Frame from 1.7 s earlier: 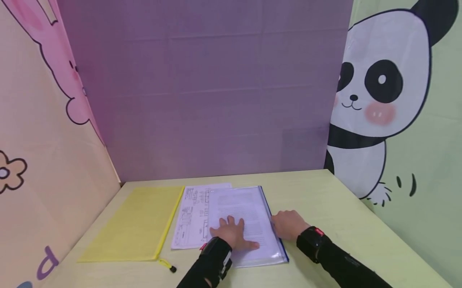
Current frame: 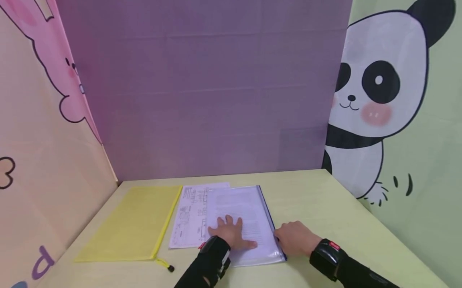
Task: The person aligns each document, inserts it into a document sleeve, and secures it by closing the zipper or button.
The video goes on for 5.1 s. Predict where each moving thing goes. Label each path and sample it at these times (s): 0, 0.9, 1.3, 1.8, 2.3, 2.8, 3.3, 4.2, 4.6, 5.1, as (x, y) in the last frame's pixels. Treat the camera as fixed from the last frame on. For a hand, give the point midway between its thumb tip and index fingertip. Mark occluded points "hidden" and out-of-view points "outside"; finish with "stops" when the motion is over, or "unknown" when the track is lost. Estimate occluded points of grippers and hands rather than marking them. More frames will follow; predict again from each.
right hand: (282, 242) (284, 248) (285, 251) (287, 255) (289, 261) (290, 264) (289, 253) (255, 225) (245, 229) (243, 231)

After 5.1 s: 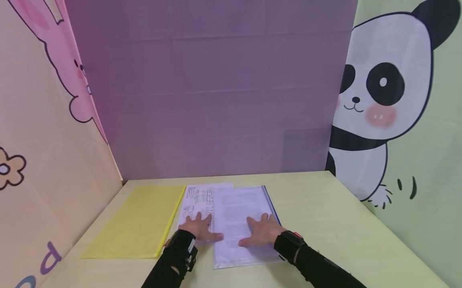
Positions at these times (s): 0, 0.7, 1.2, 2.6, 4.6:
clear document sleeve with blue zipper: (245, 222) (276, 217) (290, 210) (302, 204) (303, 203)
right hand: (246, 231) (276, 224) (292, 218) (299, 215) (300, 216)

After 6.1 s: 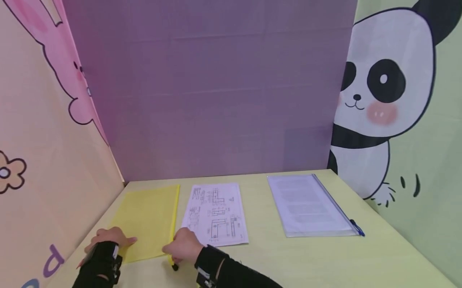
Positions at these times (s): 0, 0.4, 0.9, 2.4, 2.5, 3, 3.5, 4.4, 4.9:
yellow zippered document sleeve: (144, 222) (145, 222) (153, 220) (235, 212) (235, 212) (233, 216) stops
left hand: (129, 240) (130, 239) (135, 227) (222, 224) (222, 227) (228, 227) (240, 240) (234, 242) (234, 242)
right hand: (168, 250) (168, 238) (182, 235) (277, 233) (277, 237) (271, 251) (256, 262) (241, 269) (245, 267)

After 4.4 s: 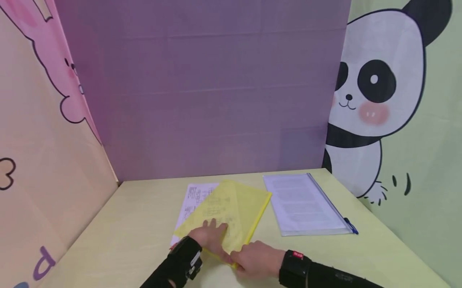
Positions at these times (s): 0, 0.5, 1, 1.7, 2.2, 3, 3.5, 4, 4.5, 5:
right hand: (237, 269) (241, 266) (248, 252) (250, 248) (253, 242) (258, 234) (258, 236) (262, 232) (263, 235) (266, 232)

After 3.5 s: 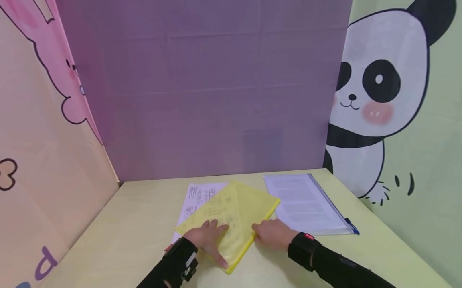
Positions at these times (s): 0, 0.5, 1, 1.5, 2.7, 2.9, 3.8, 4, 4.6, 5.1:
right hand: (259, 237) (263, 232) (264, 235) (267, 232) (271, 227) (272, 227) (275, 221) (277, 219) (279, 218) (283, 213)

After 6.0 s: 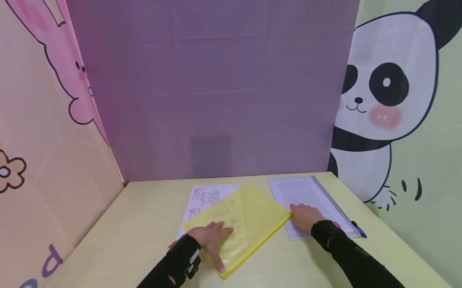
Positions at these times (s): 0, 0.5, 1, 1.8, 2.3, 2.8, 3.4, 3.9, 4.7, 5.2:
yellow zippered document sleeve: (237, 226) (237, 225) (237, 225) (237, 226) (239, 228) (241, 226) (250, 222) (251, 221) (250, 221) (245, 222)
white technical drawing sheets: (207, 206) (207, 206) (207, 206) (207, 206) (209, 211) (202, 215) (195, 217) (192, 220) (187, 220) (177, 220)
right hand: (294, 216) (297, 214) (280, 217) (240, 246) (246, 249) (258, 245) (273, 232) (265, 231) (265, 231) (260, 231)

